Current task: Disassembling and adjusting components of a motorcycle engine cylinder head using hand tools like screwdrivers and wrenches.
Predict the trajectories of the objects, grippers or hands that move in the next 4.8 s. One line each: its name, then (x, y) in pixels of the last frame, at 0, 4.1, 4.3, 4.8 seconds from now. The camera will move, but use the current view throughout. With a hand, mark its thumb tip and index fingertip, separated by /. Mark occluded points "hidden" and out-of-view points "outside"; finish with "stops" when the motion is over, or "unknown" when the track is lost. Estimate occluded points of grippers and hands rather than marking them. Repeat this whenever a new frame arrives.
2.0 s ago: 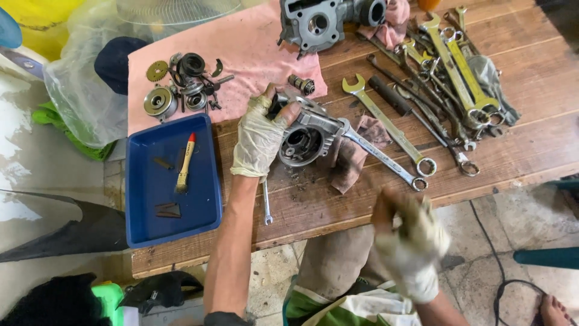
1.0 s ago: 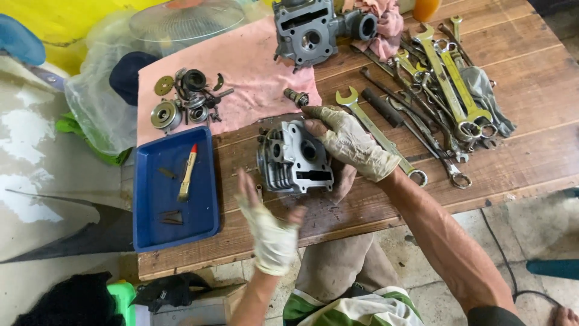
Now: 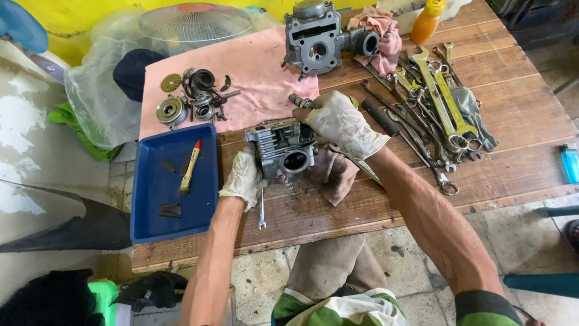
finned silver cylinder head: (283, 150) (275, 141) stops
left hand: (250, 137)/(267, 144) (218, 103)/(201, 100) (219, 105)/(204, 100) (250, 113)/(241, 90)
right hand: (293, 119)/(305, 127) (353, 216)/(352, 209) (341, 212)/(340, 201) (341, 214)/(342, 204)

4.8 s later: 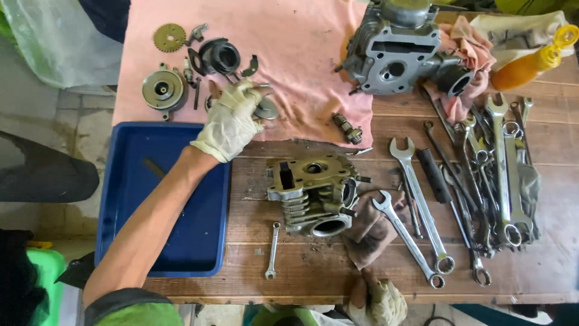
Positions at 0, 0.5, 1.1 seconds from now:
left hand: (274, 123)/(268, 89) (303, 148)/(311, 131) (275, 149)/(289, 135)

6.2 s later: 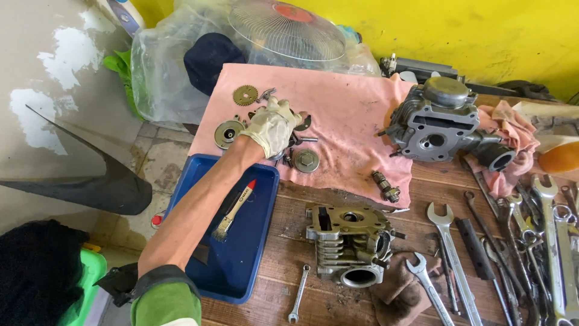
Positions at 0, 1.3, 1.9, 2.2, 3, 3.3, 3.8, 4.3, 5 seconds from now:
small metal rocker arm: (266, 94) (299, 82) outside outside outside outside (377, 312) (364, 299) (355, 301)
left hand: (288, 136)/(298, 124) (306, 95)/(309, 84) outside outside/(372, 314) outside/(361, 323) outside/(356, 323) (347, 267)/(314, 225) (338, 263)/(309, 211) (347, 318)/(344, 301)

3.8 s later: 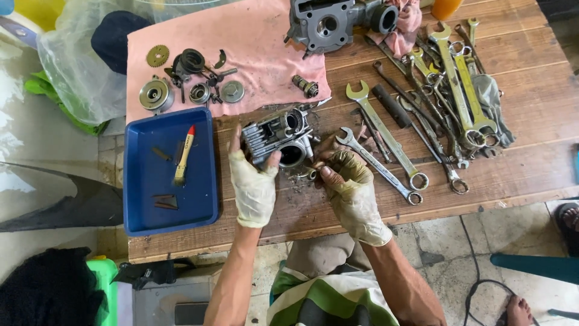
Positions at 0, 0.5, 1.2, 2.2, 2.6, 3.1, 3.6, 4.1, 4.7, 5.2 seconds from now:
finned silver cylinder head: (278, 139) (273, 138) (275, 139) (275, 139) (275, 139) (275, 139) (275, 139) (275, 139) (284, 143) (267, 133)
small metal rocker arm: (310, 174) (303, 172) (295, 176) (288, 181) (285, 182) (280, 162) (283, 163) (297, 176) (305, 179) (320, 140)
left hand: (277, 150)/(234, 125) (272, 153)/(228, 117) (291, 189)/(283, 177) (291, 199)/(284, 193) (286, 203)/(279, 195) (283, 174)/(279, 166) (284, 177)/(279, 170) (285, 194)/(283, 196) (288, 137)/(295, 121) (259, 123)/(243, 121)
right hand: (320, 167)/(323, 155) (314, 166)/(316, 153) (304, 165)/(305, 151) (300, 192)/(309, 172) (297, 195)/(305, 177) (309, 193)/(312, 182) (311, 193)/(311, 179) (304, 185)/(297, 175) (310, 189)/(306, 175) (318, 147)/(318, 138)

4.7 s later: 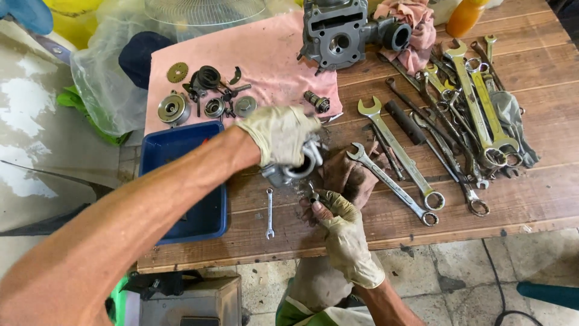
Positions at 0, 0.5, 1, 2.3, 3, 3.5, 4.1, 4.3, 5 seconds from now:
finned silver cylinder head: (291, 156) (275, 145) (293, 165) (302, 178) (304, 190) stops
small metal rocker arm: (311, 193) (327, 154) (328, 145) (329, 158) (343, 225) (322, 244) (319, 236) stops
left hand: (295, 150)/(302, 134) (267, 135)/(252, 133) (288, 163)/(268, 174) (309, 224)/(289, 209) (294, 246)/(278, 224) (319, 240)/(319, 228) (316, 234)/(321, 220) (316, 232)/(319, 217) (316, 233)/(315, 227)
right hand: (315, 204)/(313, 189) (324, 160)/(324, 152) (323, 152)/(328, 143) (325, 170)/(328, 160) (342, 234)/(342, 222) (332, 254)/(345, 240) (327, 256)/(338, 240) (329, 254)/(339, 238) (331, 254)/(332, 238)

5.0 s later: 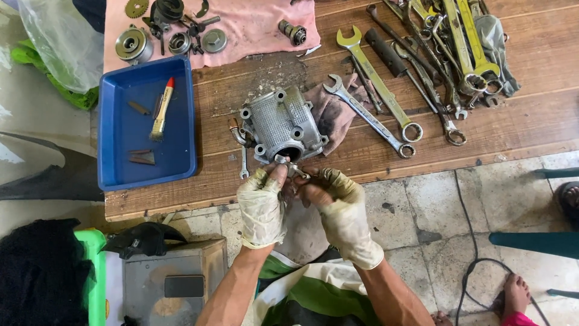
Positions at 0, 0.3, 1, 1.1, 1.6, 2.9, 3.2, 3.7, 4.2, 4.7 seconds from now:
small metal rocker arm: (291, 168) (295, 167) (285, 161) (288, 162) (288, 167) (284, 172) (286, 174) (286, 172) (283, 164) (276, 167)
short steel rocker shaft: (211, 21) (211, 21) (211, 21) (211, 21) (211, 21) (199, 12) (206, 17) (217, 1) (300, 31) (343, 68)
left hand: (290, 167)/(290, 162) (298, 182)/(308, 194) (290, 170)/(290, 172) (290, 170)/(290, 171) (289, 176)/(293, 173) (284, 177)/(293, 179) (285, 180)/(291, 180) (287, 179)/(293, 177) (285, 175)/(282, 169) (277, 171)/(274, 166)
right hand: (306, 185)/(307, 171) (304, 185)/(305, 178) (305, 189)/(295, 173) (309, 187)/(297, 170) (369, 44)/(369, 19) (214, 23)/(207, 21) (232, 28)/(225, 25) (231, 11)/(235, 6) (301, 50)/(307, 32) (342, 87)/(353, 45)

